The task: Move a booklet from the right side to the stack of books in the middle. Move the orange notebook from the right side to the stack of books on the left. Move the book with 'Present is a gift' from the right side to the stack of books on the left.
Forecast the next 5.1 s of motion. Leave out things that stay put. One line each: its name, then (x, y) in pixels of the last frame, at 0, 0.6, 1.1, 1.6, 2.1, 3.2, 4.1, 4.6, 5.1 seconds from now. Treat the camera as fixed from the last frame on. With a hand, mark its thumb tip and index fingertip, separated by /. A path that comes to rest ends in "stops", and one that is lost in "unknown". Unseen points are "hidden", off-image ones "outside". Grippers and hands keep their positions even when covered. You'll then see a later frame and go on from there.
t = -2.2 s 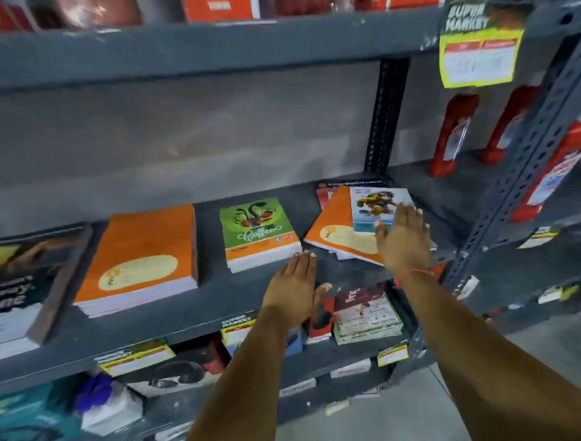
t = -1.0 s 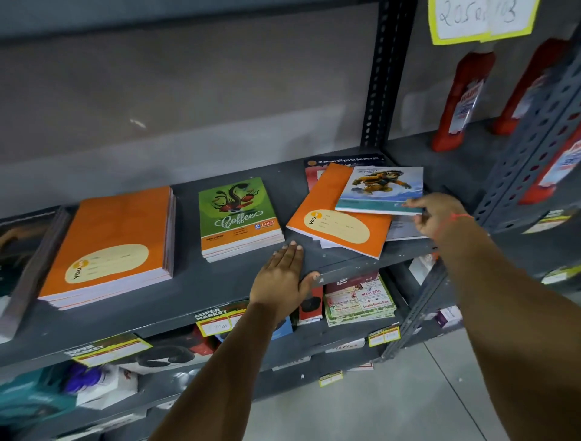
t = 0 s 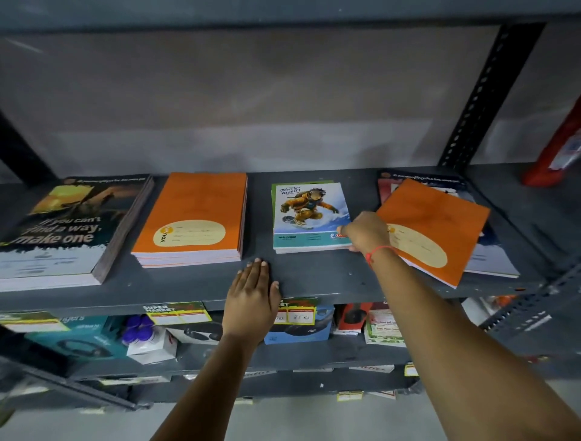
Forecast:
orange notebook: (429, 229) (442, 226) (454, 222) (277, 181) (177, 215) (190, 226) stops
'Present is a gift' book: (486, 255) (486, 255) (486, 255) (486, 255) (486, 255) (437, 219) (403, 205) (104, 199) (17, 230)
left hand: (276, 276)/(265, 285) (378, 230)/(374, 227) (384, 211)/(379, 219) (224, 204)/(224, 194) (133, 233)/(135, 232) (391, 243)/(385, 246) unknown
right hand: (338, 227)/(349, 225) (460, 259)/(471, 253) (467, 259)/(479, 255) (315, 208)/(312, 199) (222, 231)/(226, 228) (490, 251)/(490, 256) (444, 225)/(455, 220) (161, 213)/(161, 204) (72, 244)/(95, 239)

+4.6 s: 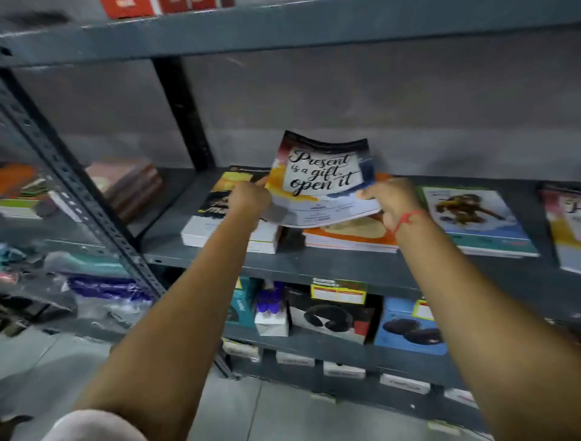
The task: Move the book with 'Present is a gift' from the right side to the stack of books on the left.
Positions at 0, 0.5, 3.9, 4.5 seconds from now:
'Present is a gift' book: (320, 180) (220, 198) (230, 203) hidden
'Present is a gift' book: (566, 223) hidden (360, 168) (207, 202)
left hand: (265, 195)/(263, 192) (184, 216)/(182, 218) (314, 200)/(311, 190) (188, 232)/(178, 225)
right hand: (353, 198)/(360, 189) (261, 217)/(273, 216) (412, 190)/(419, 187) (259, 217)/(263, 216)

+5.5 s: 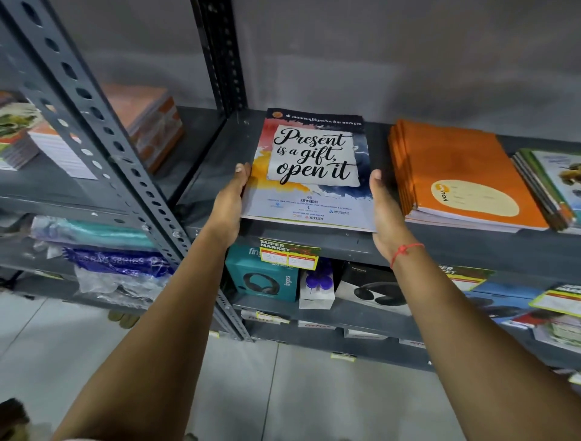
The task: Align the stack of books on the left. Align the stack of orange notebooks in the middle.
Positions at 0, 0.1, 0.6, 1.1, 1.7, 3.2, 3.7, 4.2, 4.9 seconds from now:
'Present is a gift' book: (310, 166) (311, 165) (310, 165) (311, 160) (311, 157) (313, 153) (313, 152) (324, 153) (324, 153)
stack of large books: (310, 182) (311, 181) (311, 180) (311, 177) (311, 173) (312, 170) (313, 168) (322, 170) (322, 170)
left hand: (246, 161)/(259, 164) (257, 167)/(258, 166) (249, 219)/(245, 187) (251, 217)/(243, 189) (252, 203)/(243, 183) (251, 201)/(242, 184) (251, 202)/(242, 185) (284, 178)/(261, 156) (427, 195)/(409, 183)
right hand: (372, 169)/(372, 170) (373, 170)/(373, 169) (347, 222)/(372, 185) (349, 221)/(374, 187) (350, 217)/(371, 188) (358, 212)/(373, 188) (359, 210)/(373, 187) (411, 213)/(405, 201) (540, 197)/(526, 187)

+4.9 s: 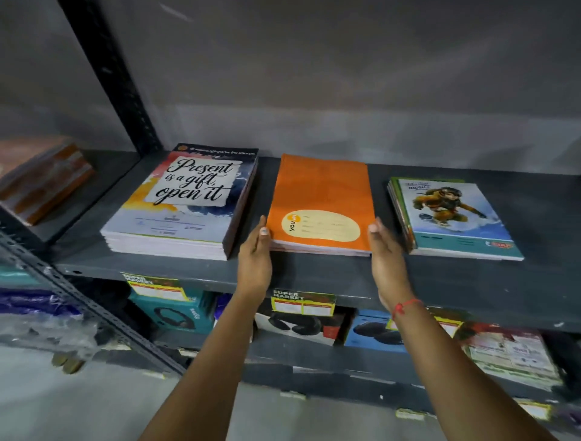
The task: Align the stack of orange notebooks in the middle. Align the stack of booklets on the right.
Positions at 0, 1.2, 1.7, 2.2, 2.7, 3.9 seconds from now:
small booklet with snowboarder cover: (451, 216) (451, 216) (451, 216) (451, 216) (451, 216) (437, 211)
stack of small booklets: (448, 221) (448, 221) (448, 221) (448, 221) (448, 221) (434, 219)
left hand: (265, 225)/(263, 214) (275, 234)/(264, 216) (276, 232)/(265, 217) (278, 231)/(267, 217) (394, 245)/(383, 218) (430, 248)/(414, 227)
right hand: (371, 223)/(375, 213) (360, 242)/(373, 216) (362, 241)/(373, 217) (363, 238)/(375, 216) (532, 256)/(545, 234) (497, 255)/(500, 226)

